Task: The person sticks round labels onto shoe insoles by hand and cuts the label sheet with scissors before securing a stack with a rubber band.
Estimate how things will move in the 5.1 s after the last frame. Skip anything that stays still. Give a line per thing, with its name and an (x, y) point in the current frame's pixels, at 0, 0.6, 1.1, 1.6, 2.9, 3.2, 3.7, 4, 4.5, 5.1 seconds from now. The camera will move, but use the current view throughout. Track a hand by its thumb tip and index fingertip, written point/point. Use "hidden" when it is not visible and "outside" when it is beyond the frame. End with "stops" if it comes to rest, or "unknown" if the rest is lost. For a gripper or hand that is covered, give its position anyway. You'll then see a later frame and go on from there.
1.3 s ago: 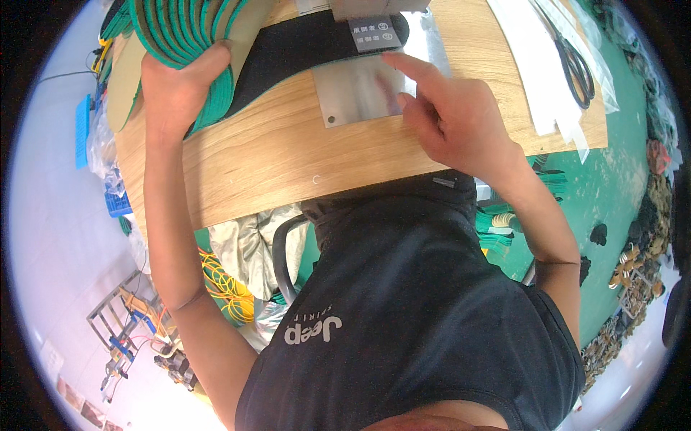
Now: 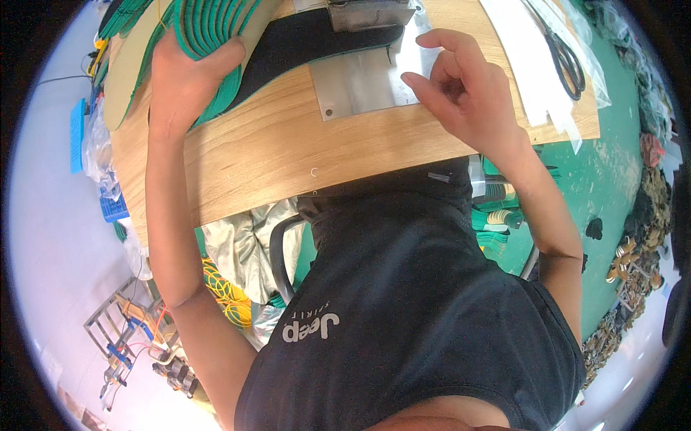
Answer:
stack of black-topped green insoles: (243, 56) (236, 93) (269, 90) (218, 147) (620, 81) (632, 99) (609, 84) (617, 97) (614, 72) (614, 72)
rubber-banded stack of tan and green insoles: (132, 65) (132, 65) (132, 65) (132, 65) (157, 39) (159, 41) (154, 55) (141, 64) (151, 74) (158, 91)
clear label strip: hidden (355, 43) outside stops
left hand: (234, 42)/(218, 31) (220, 82)/(206, 64) (233, 104)/(214, 17) (234, 171)/(207, 101) (131, 53)/(128, 41) (138, 53)/(136, 38) (131, 67)/(131, 58) (121, 84)/(119, 67) (129, 94)/(126, 80) (149, 89)/(143, 77)
right hand: (413, 84)/(422, 45) (380, 84)/(382, 69) (498, 94)/(490, 62) (244, 159)/(187, 116) (617, 67)/(619, 57) (625, 80)/(632, 65) (601, 81)/(618, 67) (615, 68)/(610, 63) (556, 31)/(560, 33) outside

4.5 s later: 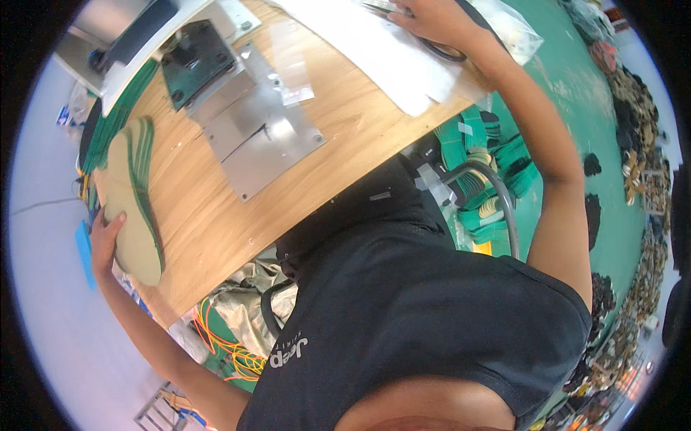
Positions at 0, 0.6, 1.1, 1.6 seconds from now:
rubber-banded stack of tan and green insoles: (132, 197) (140, 210) (123, 279) (172, 288)
left hand: (121, 215)/(115, 203) (133, 210)/(127, 199) (148, 295)/(126, 273) (204, 316)/(170, 264)
right hand: (406, 14)/(414, 11) (375, 1)/outside (170, 298)/(135, 284) (225, 314)/(221, 305)

